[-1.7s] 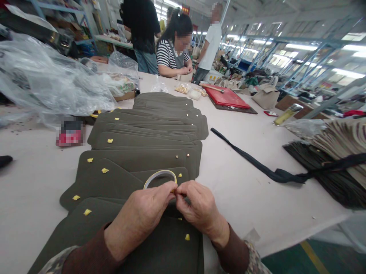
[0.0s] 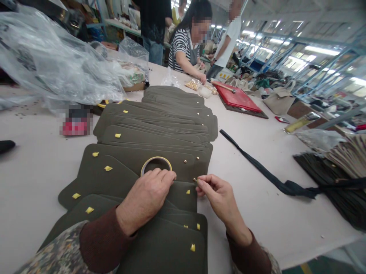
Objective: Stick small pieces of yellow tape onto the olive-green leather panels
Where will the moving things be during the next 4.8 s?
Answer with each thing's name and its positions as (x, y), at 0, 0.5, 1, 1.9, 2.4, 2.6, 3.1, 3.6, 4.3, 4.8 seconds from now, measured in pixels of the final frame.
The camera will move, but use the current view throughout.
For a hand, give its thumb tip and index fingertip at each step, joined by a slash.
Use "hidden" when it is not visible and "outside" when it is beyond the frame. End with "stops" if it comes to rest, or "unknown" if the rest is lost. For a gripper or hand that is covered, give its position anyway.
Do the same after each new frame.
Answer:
roll of yellow tape: (156, 169) (158, 174) (158, 175) (161, 175) (164, 180) (163, 179) (161, 170) (160, 171) (160, 173) (163, 175)
left hand: (170, 182)/(172, 183) (171, 189)/(174, 190) (171, 189)/(172, 191) (171, 188)/(181, 182) (176, 193)/(183, 182) (174, 192)/(179, 192) (172, 185)/(177, 187) (168, 186)/(172, 188) (168, 189)/(173, 192) (177, 189)/(183, 170)
right hand: (199, 180)/(197, 181) (186, 185)/(183, 189) (188, 184)/(188, 182) (187, 189)/(182, 188) (188, 192)/(181, 195) (189, 193)/(183, 197) (190, 171)/(189, 174) (188, 169)/(188, 164) (185, 172)/(184, 175) (186, 188)/(181, 180)

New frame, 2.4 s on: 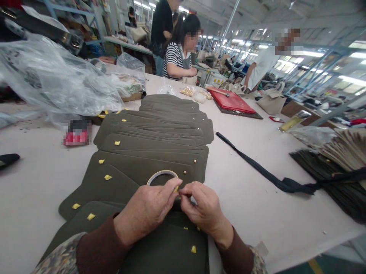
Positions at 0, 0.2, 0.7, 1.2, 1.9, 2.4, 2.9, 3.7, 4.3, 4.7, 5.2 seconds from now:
roll of yellow tape: (162, 183) (162, 182) (160, 174) (159, 175) (159, 178) (161, 178) (164, 182) (161, 167) (156, 166) (170, 177) (173, 182)
olive-green leather panel: (142, 174) (142, 174) (142, 174) (142, 174) (142, 174) (142, 174) (142, 174) (136, 178) (131, 182) hidden hidden
left hand: (174, 195)/(181, 184) (172, 194)/(178, 194) (171, 188)/(176, 189) (167, 190)/(171, 192) (168, 192)/(172, 195) (175, 191)/(180, 172) (176, 192)/(177, 197) (173, 183)/(174, 184) (169, 178)/(171, 179) (181, 189)/(183, 194) (183, 195)/(188, 179)
right hand: (186, 193)/(180, 196) (187, 194)/(181, 199) (187, 174)/(187, 176) (186, 172)/(186, 167) (183, 175)/(183, 178) (184, 189)/(179, 182) (188, 192)/(183, 196) (193, 188)/(190, 191) (194, 191)/(192, 194) (192, 191)/(190, 196) (192, 194)/(185, 192)

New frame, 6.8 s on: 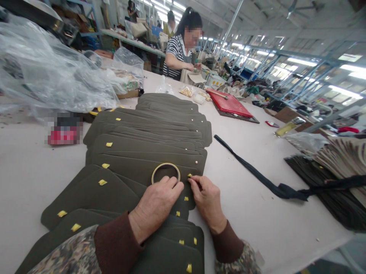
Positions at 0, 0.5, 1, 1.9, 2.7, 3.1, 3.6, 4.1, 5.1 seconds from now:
roll of yellow tape: (166, 175) (167, 174) (170, 182) (178, 187) (165, 177) (164, 177) (164, 177) (167, 178) (170, 178)
left hand: (174, 192)/(178, 193) (176, 192)/(180, 193) (182, 194)/(187, 176) (188, 199)/(188, 207) (173, 194)/(174, 198) (174, 194)/(175, 198) (175, 195)/(175, 199) (177, 194)/(188, 180) (182, 196)/(183, 200)
right hand: (193, 181)/(190, 182) (190, 179)/(190, 185) (192, 180)/(192, 184) (196, 188)/(196, 192) (196, 195)/(194, 199) (194, 196)/(191, 195) (195, 198)/(192, 202) (194, 203)/(190, 209) (197, 185)/(196, 188)

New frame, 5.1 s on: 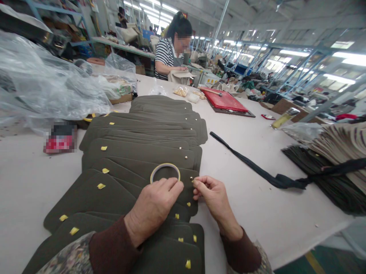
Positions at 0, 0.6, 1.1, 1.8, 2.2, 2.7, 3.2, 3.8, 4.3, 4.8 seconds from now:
roll of yellow tape: (165, 176) (162, 178) (161, 178) (162, 175) (164, 182) (164, 177) (158, 172) (157, 172) stops
left hand: (178, 192)/(179, 196) (173, 197)/(174, 198) (173, 196)/(174, 198) (174, 190)/(181, 180) (176, 195)/(181, 182) (175, 189)/(175, 193) (169, 189)/(170, 191) (169, 188)/(169, 189) (165, 189)/(168, 194) (169, 186)/(177, 171)
right hand: (193, 181)/(193, 184) (192, 187)/(189, 190) (193, 190)/(190, 193) (190, 197)/(187, 199) (185, 193)/(178, 195) (187, 179)/(186, 181) (185, 183)/(183, 186) (186, 186)/(186, 188) (182, 184)/(181, 187) (182, 187)/(179, 186)

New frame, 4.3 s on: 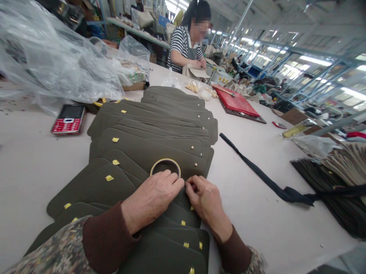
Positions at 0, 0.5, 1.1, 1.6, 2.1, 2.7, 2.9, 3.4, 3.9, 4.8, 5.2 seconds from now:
roll of yellow tape: (165, 171) (167, 172) (170, 180) (164, 168) (162, 175) (162, 175) (161, 175) (164, 171) (169, 179) (163, 166) (162, 169)
left hand: (173, 188)/(176, 194) (180, 187)/(190, 172) (181, 192)/(182, 197) (173, 188)/(176, 189) (171, 196)/(173, 198) (172, 194)/(173, 196) (172, 195)/(173, 197) (174, 188)/(183, 182) (178, 194)/(187, 188) (173, 185)/(175, 185) (168, 189)/(170, 192)
right hand: (189, 184)/(187, 188) (190, 189)/(187, 187) (195, 196)/(188, 199) (202, 179)/(201, 182) (193, 186)/(189, 188) (195, 189)/(192, 189) (193, 183)/(190, 187) (191, 195)/(188, 198) (192, 194)/(184, 197) (195, 182)/(193, 184) (193, 184)/(190, 187)

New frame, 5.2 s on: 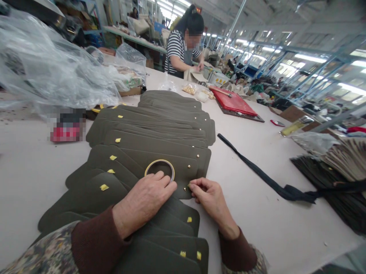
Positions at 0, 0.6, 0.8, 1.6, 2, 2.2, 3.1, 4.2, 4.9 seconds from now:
roll of yellow tape: (160, 172) (156, 175) (156, 175) (160, 176) (164, 185) (164, 184) (163, 179) (163, 178) (168, 182)
left hand: (167, 191)/(169, 194) (164, 195)/(165, 197) (164, 194)/(166, 196) (169, 193)/(179, 183) (176, 199)/(183, 186) (174, 198)/(179, 198) (171, 201)/(172, 203) (172, 197)/(172, 201) (180, 195)/(187, 181)
right hand: (191, 185)/(189, 188) (185, 190)/(182, 188) (188, 194)/(188, 196) (184, 201)/(182, 209) (185, 199)/(179, 199) (187, 198)/(182, 202) (190, 186)/(189, 188) (188, 185)/(186, 189) (189, 194)/(184, 191)

